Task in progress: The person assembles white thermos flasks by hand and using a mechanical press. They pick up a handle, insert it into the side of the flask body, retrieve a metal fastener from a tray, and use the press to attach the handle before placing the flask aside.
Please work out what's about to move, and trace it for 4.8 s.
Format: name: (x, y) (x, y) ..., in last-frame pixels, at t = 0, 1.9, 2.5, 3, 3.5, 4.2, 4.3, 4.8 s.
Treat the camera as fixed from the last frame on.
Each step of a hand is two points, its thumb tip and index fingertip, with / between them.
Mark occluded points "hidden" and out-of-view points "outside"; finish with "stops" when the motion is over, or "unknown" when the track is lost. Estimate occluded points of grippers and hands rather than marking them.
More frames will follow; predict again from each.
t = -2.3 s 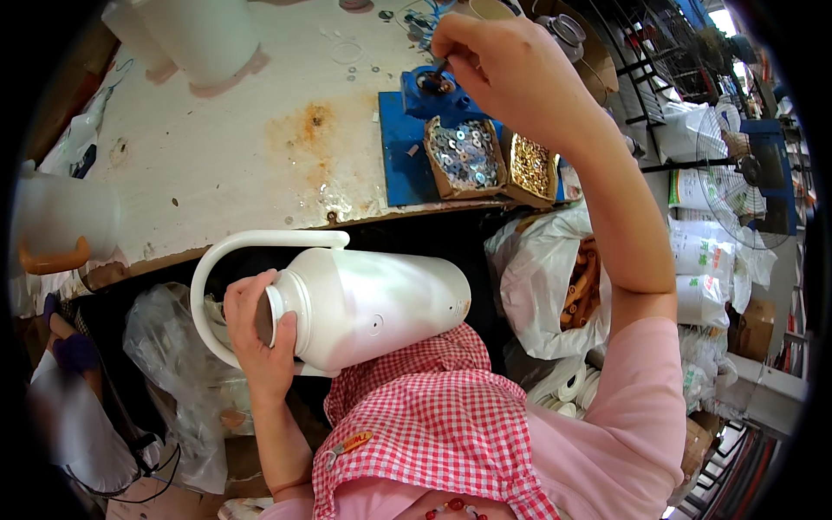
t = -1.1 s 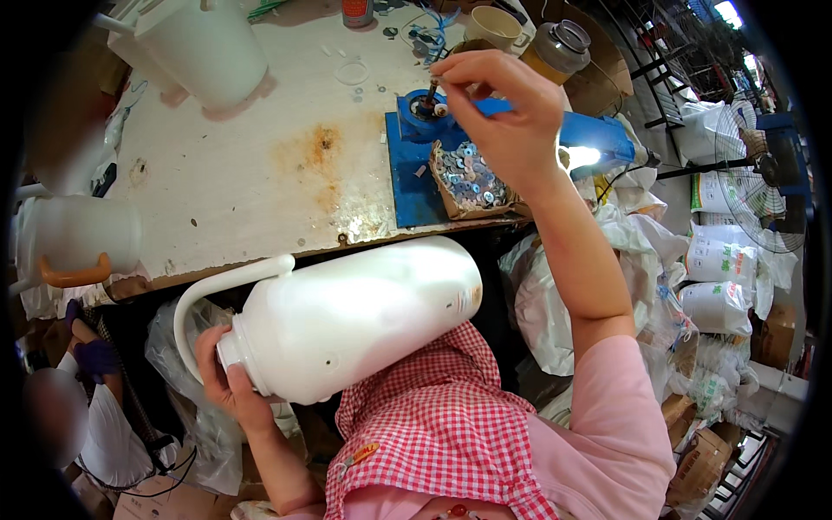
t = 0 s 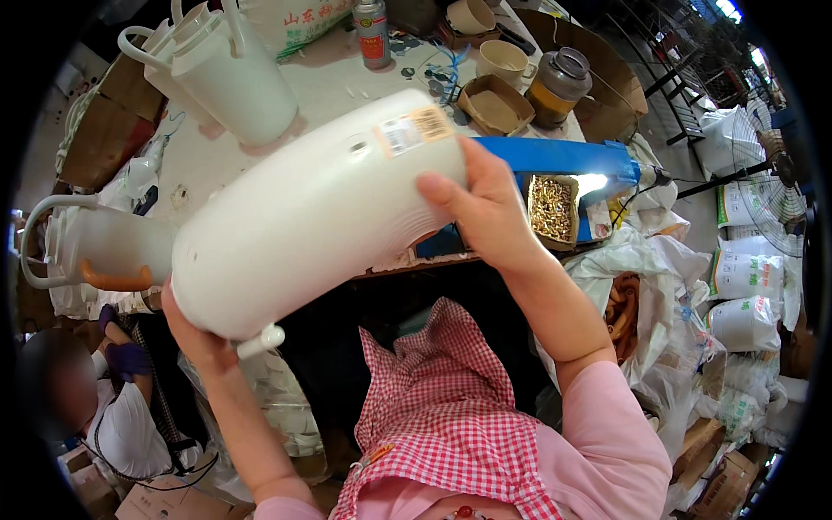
white thermos flask body with barcode label: (312, 212) (499, 155) (494, 147) (488, 147) (516, 163) (487, 171) (490, 171) (487, 193)
orange plastic handle: hidden hidden hidden (629, 309) (621, 325) (564, 214) (560, 169) (548, 159)
left hand: (180, 282)/(187, 260) (420, 119)/(414, 91) (410, 110)/(402, 87) (410, 106)/(400, 85) (457, 134)/(429, 99) (465, 147)/(439, 106) (466, 146)/(440, 106) (472, 141)/(453, 106)
right hand: (426, 180)/(413, 154) (633, 300)/(626, 307) (597, 295)/(612, 290) (645, 297)/(636, 295) (625, 316)/(636, 304) (512, 113)/(500, 114) (480, 93)/(488, 105) (461, 98)/(480, 113)

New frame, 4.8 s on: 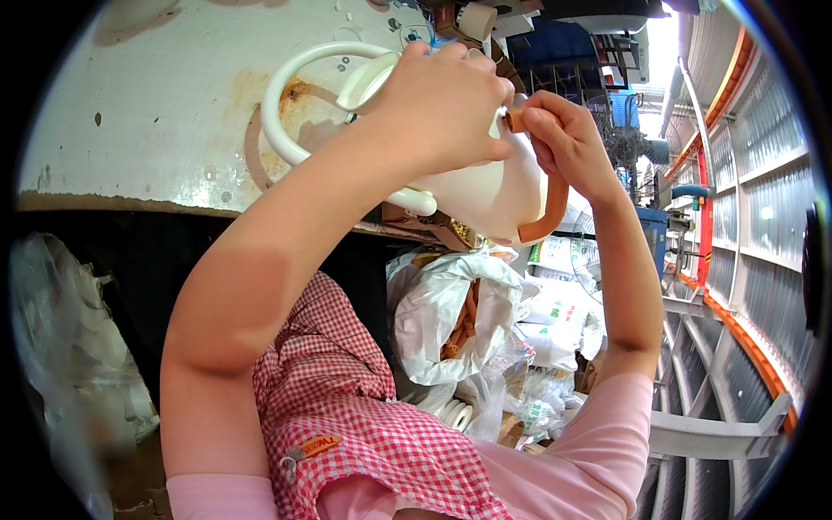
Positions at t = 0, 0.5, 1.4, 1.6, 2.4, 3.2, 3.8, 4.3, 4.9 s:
white thermos flask body with barcode label: (474, 185) (474, 192) (484, 188) (486, 187) (488, 173) (454, 149) (242, 267) (280, 229) (287, 236)
orange plastic handle: (556, 192) (555, 197) (534, 121) (533, 123) (513, 109) (536, 51) (214, 147) (220, 134) (222, 125)
left hand: (494, 138)/(492, 100) (500, 140)/(493, 98) (493, 143)/(491, 104) (492, 142)/(490, 104) (474, 137)/(482, 95) (524, 43)/(514, 13) (184, 210)/(155, 147) (168, 220)/(146, 145) (166, 211)/(134, 133)
right hand: (525, 107)/(513, 122) (533, 101)/(520, 118) (514, 125)/(526, 114) (515, 127)/(529, 116) (525, 111)/(526, 101) (483, 232)/(481, 229) (454, 205)/(455, 199) (505, 151)/(504, 142) (479, 110)/(478, 102)

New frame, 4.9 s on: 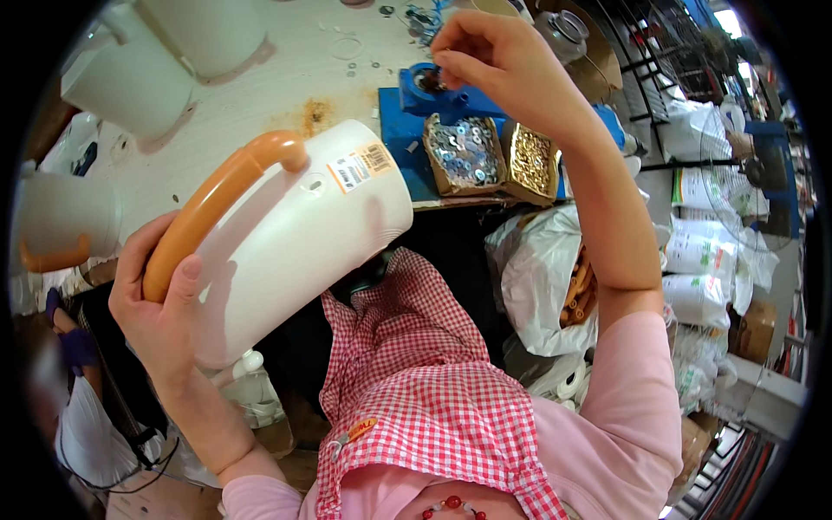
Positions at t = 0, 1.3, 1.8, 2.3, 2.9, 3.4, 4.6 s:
white thermos flask body with barcode label: (296, 244) (301, 240) (299, 241) (299, 240) (262, 230) (264, 201) (387, 96)
orange plastic handle: (218, 195) (222, 191) (223, 196) (222, 195) (157, 189) (145, 167) (338, 21)
left hand: (198, 256)/(173, 222) (186, 251)/(164, 218) (195, 249)/(173, 217) (199, 250)/(175, 217) (140, 263)/(124, 236) (121, 239)/(115, 216) (295, 43)/(274, 30)
right hand: (440, 62)/(442, 55) (495, 114)/(496, 105) (465, 56)/(466, 51) (453, 65)/(464, 59) (484, 63)/(514, 38) (447, 62)/(458, 39) (478, 78)/(457, 71)

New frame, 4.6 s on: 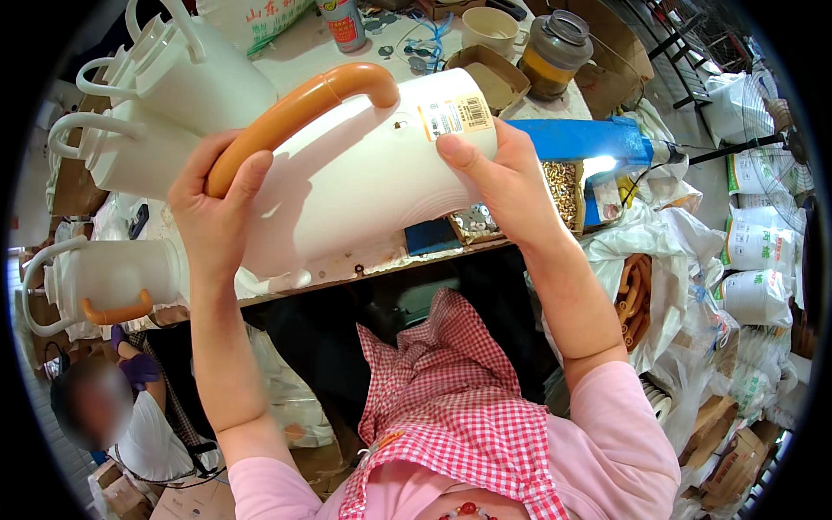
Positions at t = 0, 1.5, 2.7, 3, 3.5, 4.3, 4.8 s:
white thermos flask body with barcode label: (358, 175) (345, 177) (293, 274) (429, 318) (461, 319) (469, 353) (439, 343)
orange plastic handle: (296, 110) (325, 103) (193, 281) (353, 350) (389, 334) (468, 348) (414, 379)
round white flask base cap: hidden hidden (645, 412) (623, 397) (669, 399) (631, 368) (535, 299)
left hand: (261, 148)/(245, 134) (366, 118)/(330, 112) (241, 295)/(233, 256) (401, 368)/(388, 332) (426, 380)/(429, 331) (472, 396)/(469, 361) (416, 415)/(400, 379)
right hand: (444, 133)/(433, 122) (425, 129)/(421, 115) (632, 370)/(641, 368) (605, 403)/(617, 398) (671, 414)/(668, 408) (574, 263)/(580, 218) (552, 350)/(566, 291)

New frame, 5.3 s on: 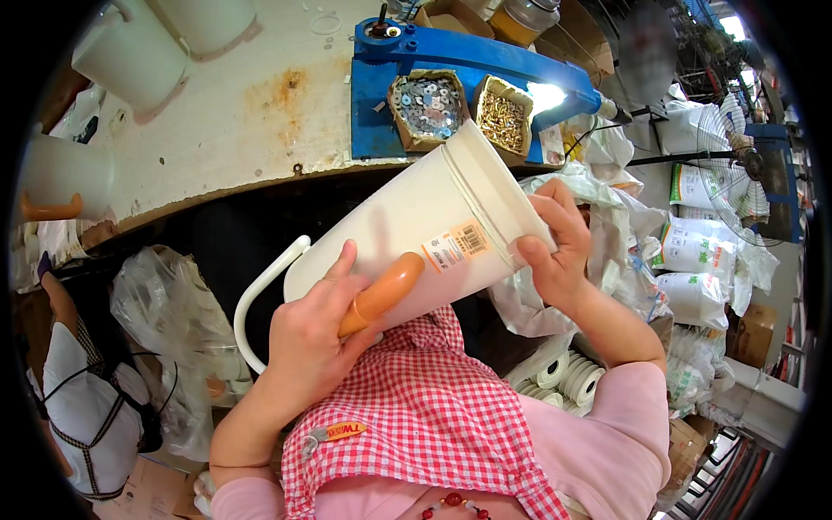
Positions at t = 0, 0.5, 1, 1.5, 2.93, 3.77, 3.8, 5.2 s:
white thermos flask body with barcode label: (400, 244) (358, 241) (53, 211) (72, 138) (78, 141) stops
orange plastic handle: (382, 292) (403, 288) (31, 298) (52, 175) (62, 188) stops
round white flask base cap: (501, 192) (490, 161) (203, 121) (145, 147) stops
plain white thermos flask body: (211, 21) (211, 21) (211, 21) (211, 21) (329, 218) (346, 249) (349, 247) (337, 223)
left hand: (379, 327)/(365, 283) (401, 311)/(389, 272) (72, 245)/(65, 221) (111, 184)/(115, 163) (117, 249)/(112, 234) (241, 291)/(220, 275) (248, 284)/(228, 267) (267, 231)/(249, 217)
right hand: (507, 247)/(514, 198) (491, 172)/(486, 173) (493, 189)/(480, 187) outside/(346, 367) (461, 251)/(483, 217) (445, 212)/(439, 216) (457, 199)/(453, 198) (441, 94)/(445, 88)

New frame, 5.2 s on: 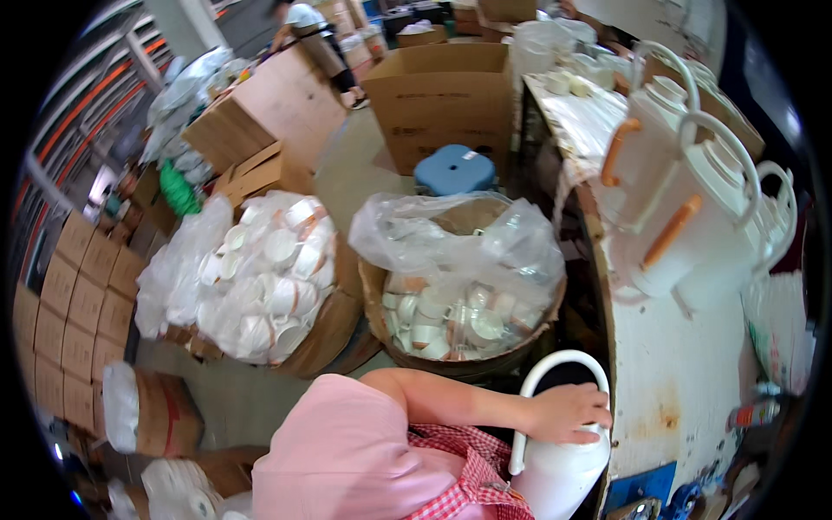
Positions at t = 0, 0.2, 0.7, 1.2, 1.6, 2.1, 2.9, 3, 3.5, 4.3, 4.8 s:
plain white thermos flask body: (562, 468) (572, 455) (565, 471) (569, 495) (573, 495) (571, 495) (578, 493) (580, 492) (581, 492) (571, 495) (573, 494)
left hand: (590, 442)/(602, 427) (592, 448)/(604, 432) (574, 429)/(592, 417) (585, 434)/(596, 422) (590, 429)/(601, 417) (589, 430)/(600, 419) (590, 431)/(603, 421) (592, 431)/(604, 420) (593, 432)/(604, 420) (594, 426)/(605, 420) (594, 425)/(604, 418)
right hand: outside outside outside outside outside (702, 510)/(703, 506) (703, 506)/(703, 503) (703, 503)/(702, 500) (704, 507)/(703, 503) outside outside

